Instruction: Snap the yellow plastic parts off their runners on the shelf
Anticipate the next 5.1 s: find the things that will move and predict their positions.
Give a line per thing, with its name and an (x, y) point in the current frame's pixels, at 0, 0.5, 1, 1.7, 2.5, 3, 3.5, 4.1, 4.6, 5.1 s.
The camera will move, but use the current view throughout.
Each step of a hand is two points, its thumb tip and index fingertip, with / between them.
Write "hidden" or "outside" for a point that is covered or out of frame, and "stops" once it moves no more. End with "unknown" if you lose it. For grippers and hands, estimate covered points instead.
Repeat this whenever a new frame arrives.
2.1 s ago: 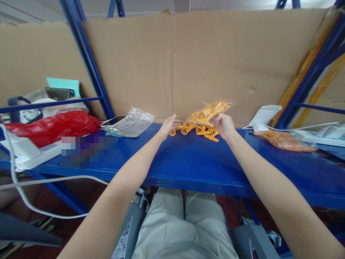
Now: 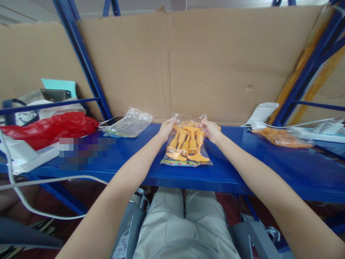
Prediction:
clear plastic bag with colorful header: (187, 142) (197, 134) (195, 119) (185, 122) (189, 121) (192, 112) (193, 109) (194, 93) (205, 49) (197, 84)
left hand: (177, 120)/(177, 123) (192, 129)/(193, 134) (189, 125)/(189, 124) (183, 128)/(183, 128) (183, 121)/(179, 115) (186, 105)/(188, 97) (186, 100)/(188, 97) (178, 78)/(179, 79) (173, 53)/(175, 54) unknown
right hand: (199, 121)/(202, 125) (210, 115)/(213, 121) unknown

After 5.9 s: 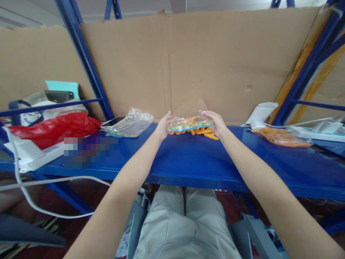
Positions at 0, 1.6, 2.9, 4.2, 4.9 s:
clear plastic bag with colorful header: (189, 121) (187, 115) (190, 121) (193, 122) (210, 106)
left hand: (172, 110)/(176, 114) (167, 116)/(167, 121) (173, 112)/(171, 118) (175, 120)/(175, 109) (201, 144)/(202, 118)
right hand: (202, 114)/(202, 113) (200, 109)/(203, 119) (205, 108)/(206, 115) (208, 111)/(208, 115) (219, 106)/(218, 113)

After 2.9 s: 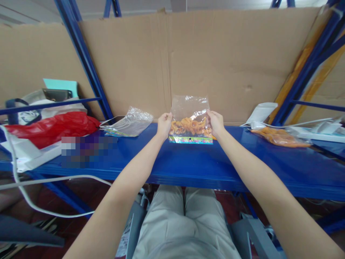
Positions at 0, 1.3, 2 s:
clear plastic bag with colorful header: (190, 120) (193, 122) (210, 106)
left hand: (173, 111)/(171, 117) (175, 119)/(175, 108) (201, 144)/(202, 117)
right hand: (205, 108)/(206, 114) (208, 111)/(208, 115) (219, 105)/(219, 113)

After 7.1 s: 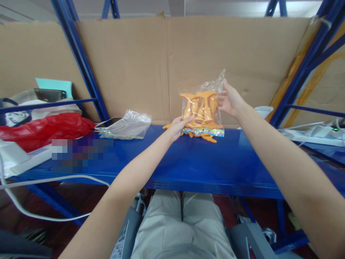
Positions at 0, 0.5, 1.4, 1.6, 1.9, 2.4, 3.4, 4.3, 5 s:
clear plastic bag with colorful header: (202, 109) (195, 112) (195, 116) (197, 113) (201, 109) (199, 98) (198, 124) (193, 132) (196, 135)
left hand: (195, 117)/(195, 117) (190, 107)/(189, 106) (189, 108)/(188, 102) (192, 105)/(194, 96) (196, 100)/(197, 93) (188, 80)/(189, 75) (185, 126)/(186, 127) (183, 121)/(178, 116) (182, 125)/(178, 122)
right hand: (221, 81)/(215, 91) (209, 112)/(206, 109) (210, 109)/(206, 108) (215, 100)/(212, 98) (218, 88)/(216, 90) (202, 105)/(201, 111) (211, 111)/(203, 119) (205, 118)/(203, 120) (208, 114)/(206, 120)

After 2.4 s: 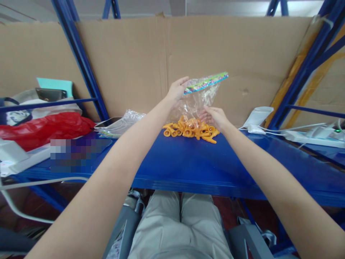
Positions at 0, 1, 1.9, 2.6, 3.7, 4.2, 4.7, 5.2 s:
clear plastic bag with colorful header: (198, 99) (197, 124) (191, 132) (194, 135) (176, 123) (176, 122) (175, 119) (185, 113)
left hand: (187, 80)/(188, 75) (184, 126)/(185, 128) (181, 121)/(177, 116) (180, 125)/(177, 122) (151, 117)/(156, 117) (154, 118)/(155, 118) (155, 116)/(156, 116) (164, 115)/(164, 117)
right hand: (201, 105)/(200, 111) (210, 112)/(202, 119) (204, 119)/(202, 120) (207, 114)/(205, 120) (194, 119)/(195, 127) (188, 128)/(193, 131) (191, 124)/(201, 132) (198, 122)/(201, 127)

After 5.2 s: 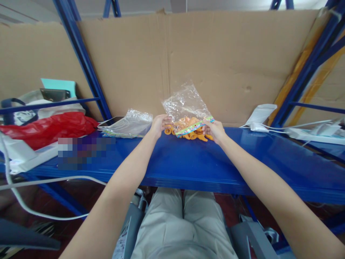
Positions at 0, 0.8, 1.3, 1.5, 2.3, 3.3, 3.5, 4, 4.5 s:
clear plastic bag with colorful header: (188, 112) (137, 113) (135, 124) (135, 123) (131, 124) stops
left hand: (166, 114)/(166, 115) (129, 104)/(127, 104) (138, 129)/(124, 122) (137, 128)/(130, 123) (185, 137)/(185, 133) (183, 134)/(189, 130) (188, 137)/(192, 131) (185, 134)/(189, 135) (183, 124)/(187, 125)
right hand: (200, 120)/(204, 125) (198, 126)/(196, 126) (197, 127)/(195, 129) (195, 127)/(194, 129) (198, 130)/(196, 129) (198, 131)/(196, 129) (197, 132)/(195, 129) (196, 134)/(193, 129) (200, 122)/(199, 120)

